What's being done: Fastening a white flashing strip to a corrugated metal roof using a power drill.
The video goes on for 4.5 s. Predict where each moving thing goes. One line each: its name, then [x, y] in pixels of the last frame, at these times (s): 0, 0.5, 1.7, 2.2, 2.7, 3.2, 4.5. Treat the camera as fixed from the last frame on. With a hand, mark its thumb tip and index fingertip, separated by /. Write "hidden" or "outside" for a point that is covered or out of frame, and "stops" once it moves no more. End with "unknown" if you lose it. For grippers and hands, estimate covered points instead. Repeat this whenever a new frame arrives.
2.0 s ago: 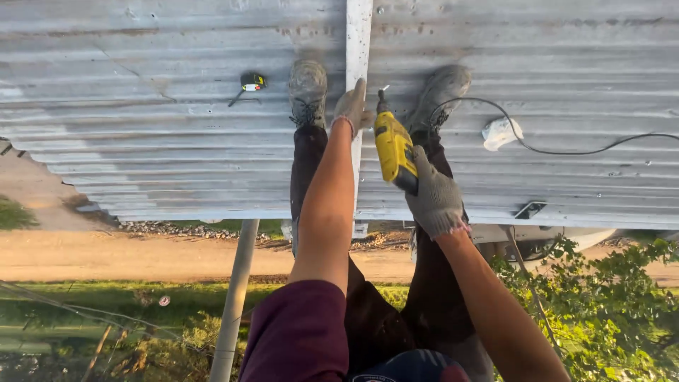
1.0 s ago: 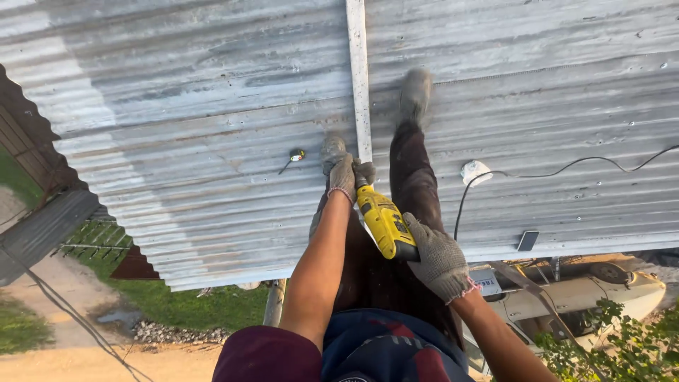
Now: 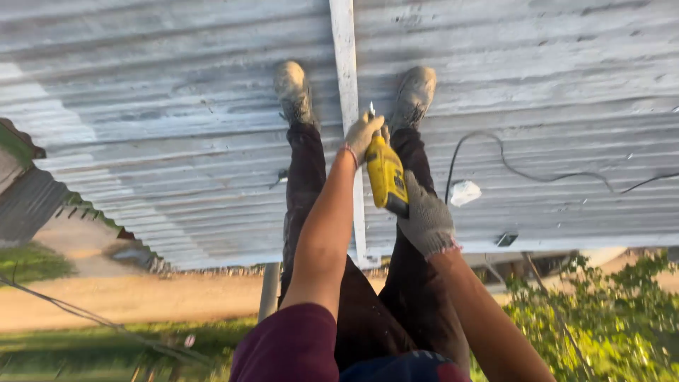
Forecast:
yellow corded power drill: [385, 172] [373, 131] [361, 107] [364, 104] [364, 104] stops
metal roofing screw: [371, 108] [365, 77] [355, 69] stops
left hand: [399, 119]/[388, 114] [373, 95]/[365, 83] [376, 107]/[348, 107] [374, 109]/[351, 107] [374, 105]/[351, 106] stops
right hand: [399, 212]/[408, 174] [385, 163]/[389, 128] [373, 150]/[380, 115] [375, 144]/[381, 110] [376, 141]/[380, 109] [374, 139]/[381, 108] [371, 137]/[378, 106]

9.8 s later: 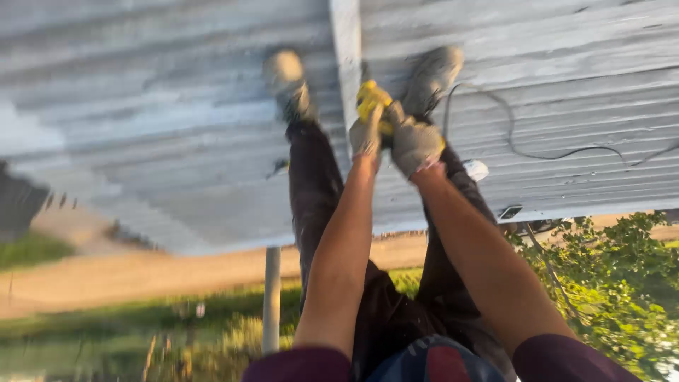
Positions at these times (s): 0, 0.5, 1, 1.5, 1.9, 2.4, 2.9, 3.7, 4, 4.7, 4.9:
yellow corded power drill: [372, 101] [372, 101] [369, 101] [371, 98] [370, 98] [369, 96] [369, 93] [373, 101] [389, 143] [546, 309] [507, 324]
left hand: [379, 106]/[383, 116] [385, 101]/[377, 116] [384, 102]/[372, 118] [380, 100]/[374, 117] [381, 96]/[372, 111] [383, 95]/[371, 110] [384, 92]/[370, 108] [385, 103]/[377, 119] [399, 146]/[382, 146] [571, 373]/[541, 311] [460, 330]/[464, 305]
right hand: [403, 132]/[397, 103] [394, 145]/[393, 106] [394, 150]/[392, 110] [394, 147]/[395, 107] [390, 143]/[392, 105] [390, 142]/[389, 100] [389, 138]/[390, 101] [394, 146]/[394, 107] [398, 184]/[418, 142] [550, 272]/[537, 244] [522, 313]/[510, 286]

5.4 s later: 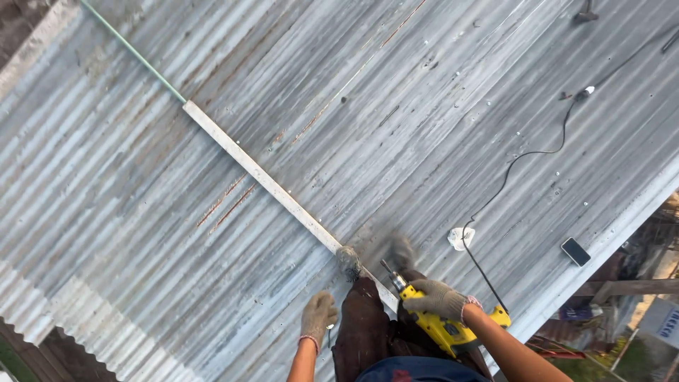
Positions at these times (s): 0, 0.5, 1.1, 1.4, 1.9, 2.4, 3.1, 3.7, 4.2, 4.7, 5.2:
yellow corded power drill: [437, 322] [478, 362] outside outside outside outside outside outside outside outside [649, 359]
left hand: [329, 296]/[331, 293] [385, 294]/[381, 292] [390, 373]/[385, 372] [431, 375]/[425, 375] [402, 288]/[395, 288] [397, 283]/[377, 277] outside [390, 347]/[377, 343] outside outside outside
right hand: [404, 304]/[404, 298] [451, 340]/[447, 330] [616, 367]/[600, 364] outside outside [660, 381]/[642, 377] outside/[659, 351] [650, 354]/[637, 348] [678, 368]/[671, 371] outside/[629, 381] [606, 346]/[597, 335]

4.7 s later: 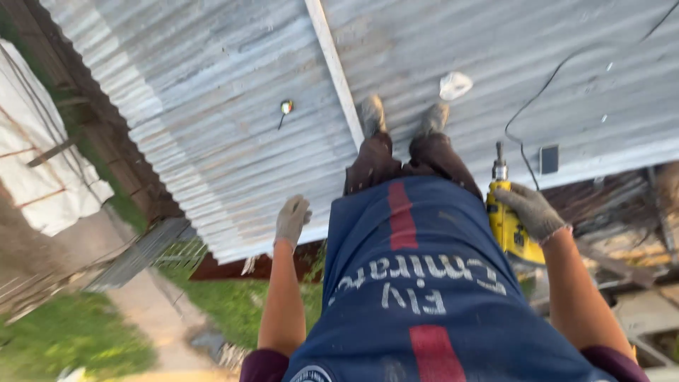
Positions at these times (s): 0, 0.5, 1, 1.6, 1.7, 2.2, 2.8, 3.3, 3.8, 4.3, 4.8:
yellow corded power drill: [506, 221] [528, 168] [552, 110] [541, 186] [544, 185] [519, 181] [528, 169] [527, 164] [498, 86] [497, 79] [506, 75]
left hand: [306, 200]/[303, 195] [311, 204]/[309, 204] [339, 205]/[340, 201] [350, 262]/[353, 258] [350, 260]/[353, 256] [408, 166]/[406, 164] [458, 91]/[464, 91] [443, 99]/[438, 92] [437, 92]/[439, 86] stops
right hand: [497, 193]/[492, 194] [496, 141]/[498, 140] [522, 79]/[520, 84] [510, 165]/[505, 163] [514, 166]/[512, 166] [492, 161]/[493, 156] [513, 137]/[503, 147] [517, 134]/[506, 144] [486, 76]/[488, 71] [485, 71]/[492, 65] [450, 92]/[446, 94]

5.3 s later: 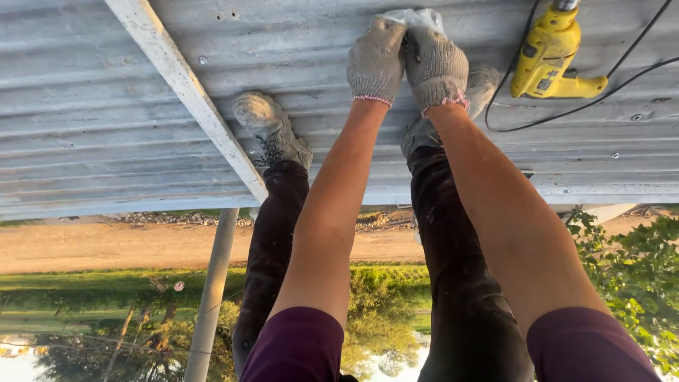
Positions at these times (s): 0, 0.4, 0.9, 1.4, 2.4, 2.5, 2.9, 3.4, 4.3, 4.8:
yellow corded power drill: [550, 55] [550, 55] [550, 55] [550, 55] [550, 55] [550, 55] [550, 55] [550, 55] [371, 226] outside
metal roofing screw: hidden hidden hidden [398, 167] [356, 317] [377, 316] [453, 320] [432, 259] [171, 149] outside
small plastic bag of screws: [414, 23] [411, 21] [417, 40] stops
left hand: [392, 39]/[396, 38] [398, 46]/[399, 43] [400, 90]/[393, 94] [376, 159]/[382, 141] [329, 325]/[342, 284] [367, 328]/[358, 275] [486, 367]/[471, 308] [449, 284]/[436, 235] [179, 169]/[201, 161] outside
right hand: [407, 48]/[406, 34] [413, 49]/[415, 47] [431, 94]/[439, 94] [427, 177]/[413, 166] [380, 344]/[363, 324] [381, 340]/[389, 320] [433, 323]/[451, 310] [537, 130]/[537, 122] [363, 258]/[377, 199] outside/[44, 328]

